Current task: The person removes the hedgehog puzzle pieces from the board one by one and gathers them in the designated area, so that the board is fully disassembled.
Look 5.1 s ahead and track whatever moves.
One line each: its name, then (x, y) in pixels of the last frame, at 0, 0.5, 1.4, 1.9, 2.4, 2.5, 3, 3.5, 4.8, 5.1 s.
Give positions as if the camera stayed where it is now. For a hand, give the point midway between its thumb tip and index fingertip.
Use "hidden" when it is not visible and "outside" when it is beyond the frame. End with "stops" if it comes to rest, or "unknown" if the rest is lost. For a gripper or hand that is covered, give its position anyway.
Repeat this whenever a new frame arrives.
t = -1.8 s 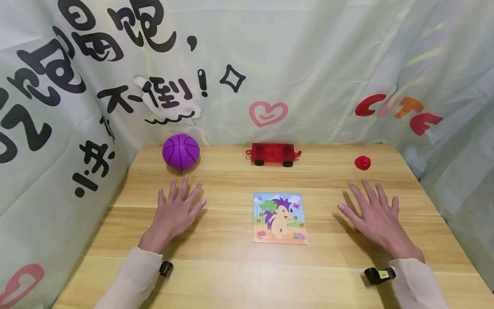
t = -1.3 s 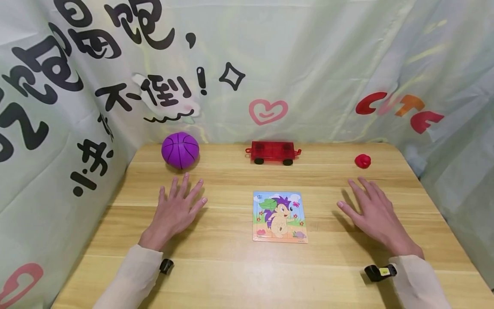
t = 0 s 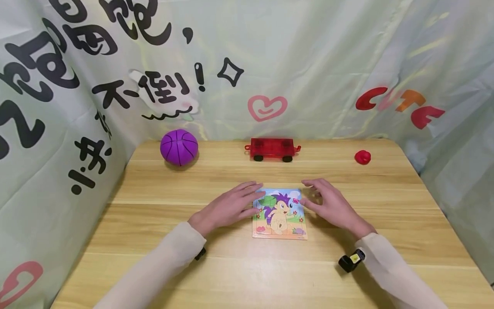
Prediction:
puzzle piece with pink butterfly: (293, 201) (293, 201) (293, 201) (292, 201) (293, 200) (292, 200) (292, 199) (292, 198) (324, 190) (345, 190)
left hand: (266, 203) (282, 219) (283, 222) unknown
right hand: (306, 192) (298, 200) (297, 200) (296, 201) (295, 200) (295, 200) (295, 200) (296, 199) (332, 186) (353, 186)

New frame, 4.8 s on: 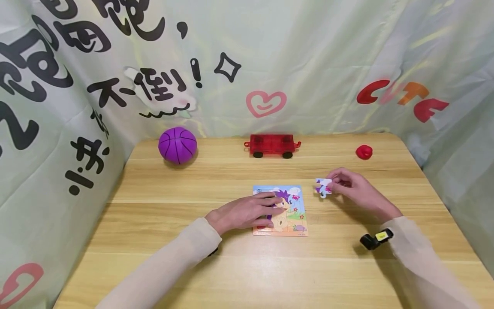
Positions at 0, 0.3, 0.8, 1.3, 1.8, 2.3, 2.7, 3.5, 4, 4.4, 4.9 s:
puzzle piece with pink butterfly: (324, 187) (346, 187) (355, 186) stops
right hand: (332, 183) (354, 183) (366, 181) (362, 182) (360, 183) (360, 182) (346, 178) (294, 194) (290, 199) stops

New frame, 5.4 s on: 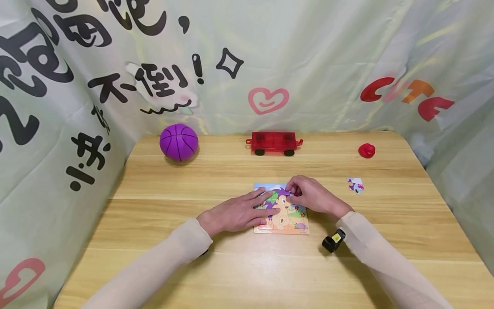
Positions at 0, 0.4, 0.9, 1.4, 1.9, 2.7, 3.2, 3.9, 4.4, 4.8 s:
puzzle piece with purple spikes: (281, 192) (281, 192) (279, 191) (280, 191) (280, 190) (278, 189) (292, 183) (324, 182) (328, 182) (330, 182)
right hand: (291, 196) (291, 196) (291, 196) (291, 196) (291, 195) (292, 192) (307, 185) (339, 184) (343, 183) (345, 184)

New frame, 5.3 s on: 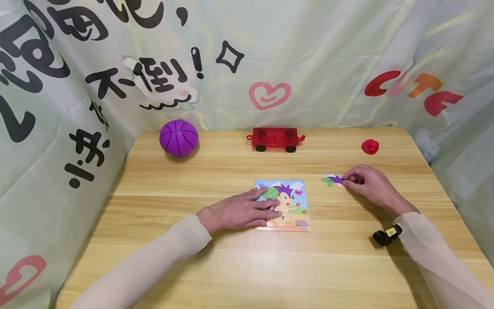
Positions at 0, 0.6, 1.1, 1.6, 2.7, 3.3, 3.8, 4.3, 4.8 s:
right hand: (349, 182) (350, 182) (350, 181) (333, 180) (292, 199) (292, 199) (288, 196) (278, 195) (275, 195)

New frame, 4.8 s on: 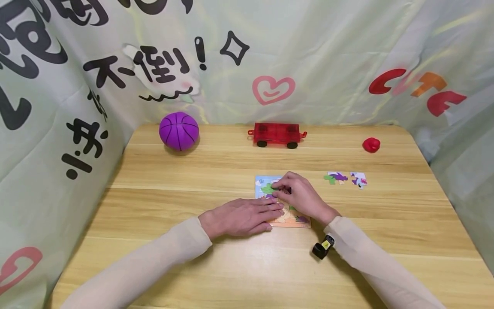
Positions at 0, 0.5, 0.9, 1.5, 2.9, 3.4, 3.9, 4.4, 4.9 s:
puzzle piece with green tree and sky: (267, 187) (267, 186) (267, 185) (286, 174) (315, 177) stops
right hand: (277, 192) (277, 192) (278, 190) (296, 178) (325, 180) (324, 181) (324, 181) (327, 178) (311, 188)

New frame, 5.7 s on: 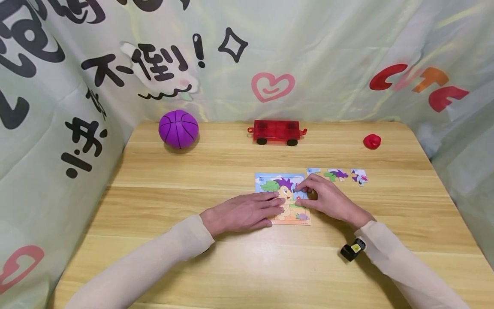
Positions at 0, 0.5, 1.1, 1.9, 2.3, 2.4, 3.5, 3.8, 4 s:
right hand: (300, 199) (302, 198) (303, 199) (303, 198) (304, 199) (304, 199) (308, 194) (317, 191) (314, 193)

